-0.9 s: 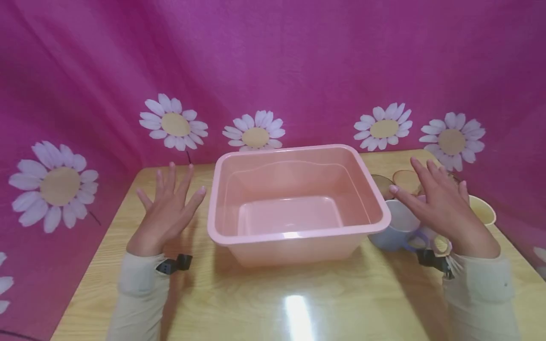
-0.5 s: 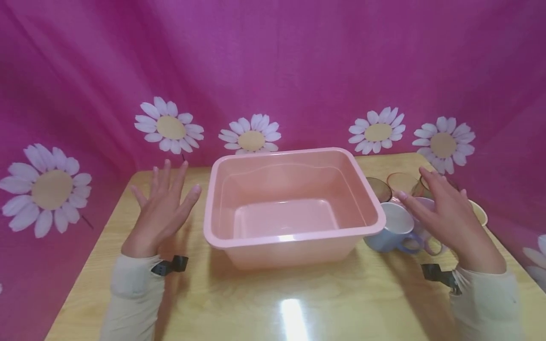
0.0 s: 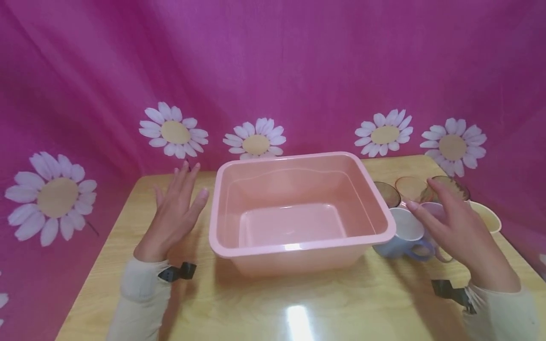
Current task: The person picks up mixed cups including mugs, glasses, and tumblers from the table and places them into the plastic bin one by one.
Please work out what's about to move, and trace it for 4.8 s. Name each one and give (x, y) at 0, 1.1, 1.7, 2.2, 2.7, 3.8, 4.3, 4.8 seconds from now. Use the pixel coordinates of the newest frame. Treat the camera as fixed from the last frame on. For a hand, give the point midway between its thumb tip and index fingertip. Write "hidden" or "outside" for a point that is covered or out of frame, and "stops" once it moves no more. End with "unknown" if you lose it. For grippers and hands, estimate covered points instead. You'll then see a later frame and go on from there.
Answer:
left hand: (209, 179) (224, 188) (229, 194) (232, 198) (233, 201) stops
right hand: (417, 191) (430, 208) (425, 217) (425, 226) (421, 233) (413, 242) stops

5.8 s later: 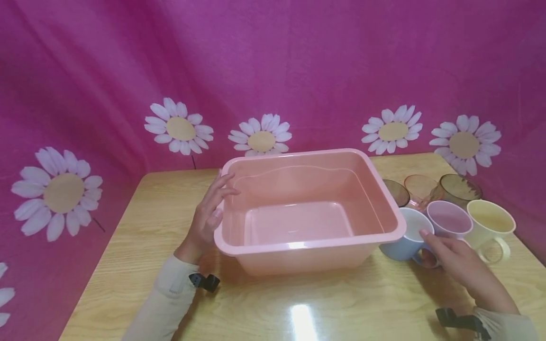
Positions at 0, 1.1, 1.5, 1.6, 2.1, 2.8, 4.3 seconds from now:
blue mug with white interior: (408, 236) (407, 238) (405, 240) (405, 240) (405, 242) (410, 236) (428, 222)
right hand: (421, 244) (419, 243) (419, 243) (419, 243) (420, 242) (425, 237) (443, 226)

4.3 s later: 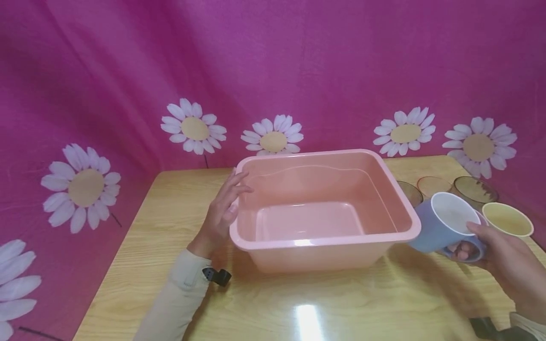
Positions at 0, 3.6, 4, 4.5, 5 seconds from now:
blue mug with white interior: (444, 224) (429, 154) (412, 144) (394, 135) (372, 132)
right hand: (460, 228) (451, 163) (434, 154) (416, 142) (391, 140)

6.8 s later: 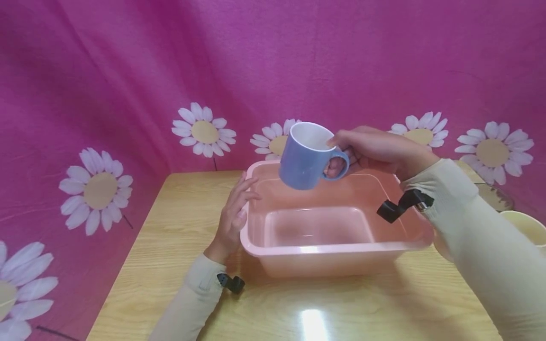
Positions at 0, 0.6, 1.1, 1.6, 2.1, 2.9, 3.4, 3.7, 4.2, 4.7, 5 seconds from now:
blue mug with white interior: (306, 156) (292, 161) (287, 170) (285, 182) (283, 190) (282, 200) (282, 204) (282, 205) (282, 209) stops
right hand: (328, 155) (311, 157) (309, 167) (305, 178) (299, 185) (295, 194) (294, 198) (296, 201) (296, 203) stops

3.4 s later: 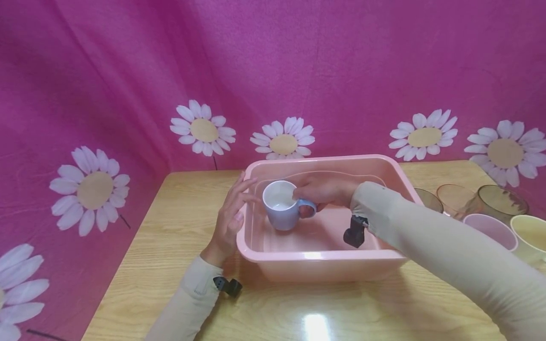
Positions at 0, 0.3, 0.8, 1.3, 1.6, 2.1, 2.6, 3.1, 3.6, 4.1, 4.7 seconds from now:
right hand: (294, 199) (296, 202) (296, 205) (294, 204) (295, 208) (291, 207) (292, 210) (292, 207) (293, 202) (296, 194) (300, 186)

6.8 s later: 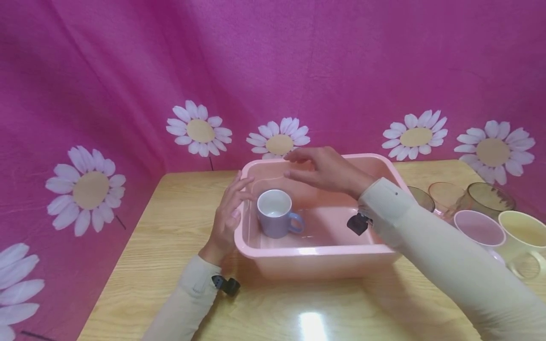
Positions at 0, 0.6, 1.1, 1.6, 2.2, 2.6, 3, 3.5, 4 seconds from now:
right hand: (290, 169) (292, 164) (294, 160) (294, 161) (295, 160) (295, 159) (299, 156) (304, 147) (316, 130)

